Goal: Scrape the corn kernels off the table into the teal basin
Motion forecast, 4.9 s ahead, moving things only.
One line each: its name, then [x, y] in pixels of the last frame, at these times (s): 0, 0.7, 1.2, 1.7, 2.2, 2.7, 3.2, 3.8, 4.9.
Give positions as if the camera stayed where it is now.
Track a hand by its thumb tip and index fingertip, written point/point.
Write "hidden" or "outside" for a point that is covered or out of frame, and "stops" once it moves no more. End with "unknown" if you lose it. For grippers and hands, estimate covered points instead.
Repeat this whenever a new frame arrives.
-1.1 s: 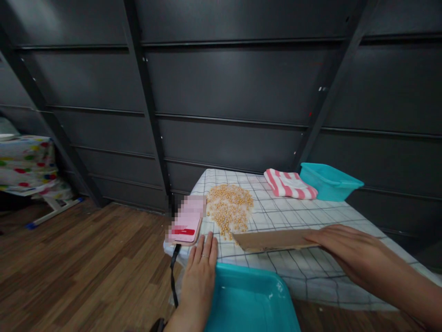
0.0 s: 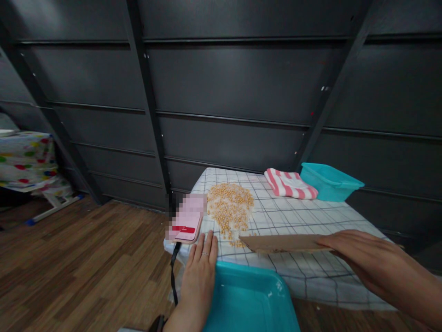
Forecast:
brown cardboard piece: [304, 243] [311, 247] [306, 252] [307, 252] [306, 258] [307, 262] stops
right hand: [356, 248]/[319, 246] [368, 257]/[331, 252] [367, 262]/[324, 256] [369, 263]/[325, 257] [370, 270]/[325, 263] [375, 272]/[328, 262] [376, 277]/[326, 265] [370, 274]/[322, 264] [371, 276]/[327, 264]

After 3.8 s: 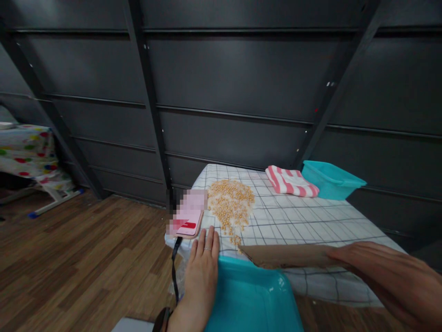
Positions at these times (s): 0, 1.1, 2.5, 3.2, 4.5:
brown cardboard piece: [308, 255] [309, 258] [300, 238] [294, 246] [296, 248]
right hand: [375, 271]/[326, 260] [376, 273]/[331, 260] [355, 248]/[319, 244] [357, 254]/[315, 250] [352, 255]/[313, 252]

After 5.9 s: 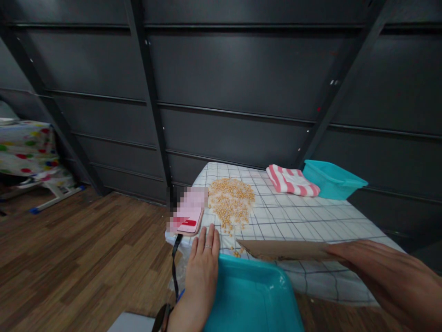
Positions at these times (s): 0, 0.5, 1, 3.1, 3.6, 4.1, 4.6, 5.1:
brown cardboard piece: [304, 250] [305, 249] [310, 258] hidden hidden [311, 254] [307, 251] [309, 259]
right hand: [368, 261]/[329, 255] [370, 259]/[330, 254] [380, 272]/[331, 260] unknown

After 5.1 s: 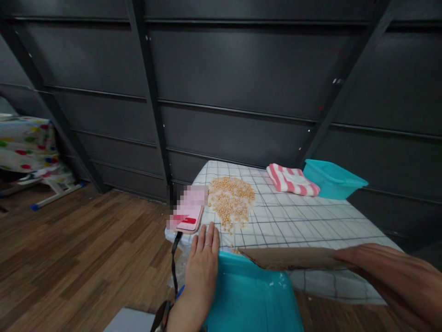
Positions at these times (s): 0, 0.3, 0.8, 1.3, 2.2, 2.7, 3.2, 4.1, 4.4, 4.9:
brown cardboard piece: [309, 258] [311, 260] [314, 266] [308, 252] [314, 270] [310, 262] [308, 253] [306, 252] [305, 256] [303, 255]
right hand: [377, 270]/[332, 260] [381, 271]/[335, 263] [379, 272]/[340, 262] [373, 262]/[332, 255] [383, 282]/[343, 268] [376, 272]/[335, 264] [374, 264]/[334, 255] [368, 262]/[331, 255] [372, 268]/[328, 257] [369, 266]/[327, 258]

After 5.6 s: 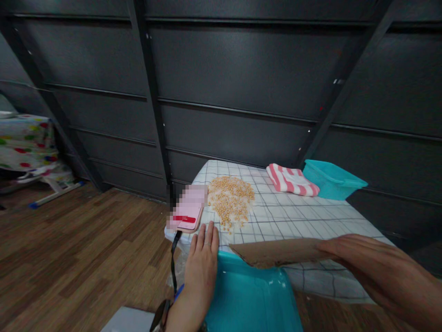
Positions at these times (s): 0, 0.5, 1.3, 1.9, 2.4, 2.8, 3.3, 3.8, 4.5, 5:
brown cardboard piece: [297, 251] [295, 249] [299, 250] [299, 253] [296, 249] [292, 246] [297, 250] [300, 262] [297, 249] [297, 240]
right hand: [356, 253]/[319, 251] [357, 253]/[322, 252] [361, 256]/[324, 252] [364, 256]/[323, 253] [357, 253]/[317, 252] [357, 250]/[313, 250] [363, 255]/[317, 251] [366, 265]/[321, 258] [359, 253]/[321, 253] [351, 250]/[315, 245]

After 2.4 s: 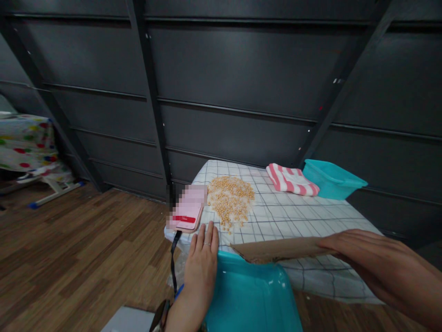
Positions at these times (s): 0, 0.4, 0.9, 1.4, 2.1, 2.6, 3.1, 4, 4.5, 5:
brown cardboard piece: [296, 248] [291, 245] [297, 249] [300, 261] [297, 248] [297, 239] [300, 236] [288, 235] [289, 241] [298, 259]
right hand: [357, 252]/[316, 250] [356, 249]/[313, 248] [362, 253]/[316, 250] [366, 263]/[321, 257] [358, 252]/[321, 252] [351, 248]/[314, 244] [350, 245]/[317, 241] [337, 241]/[301, 239] [341, 248]/[306, 247] [361, 266]/[317, 260]

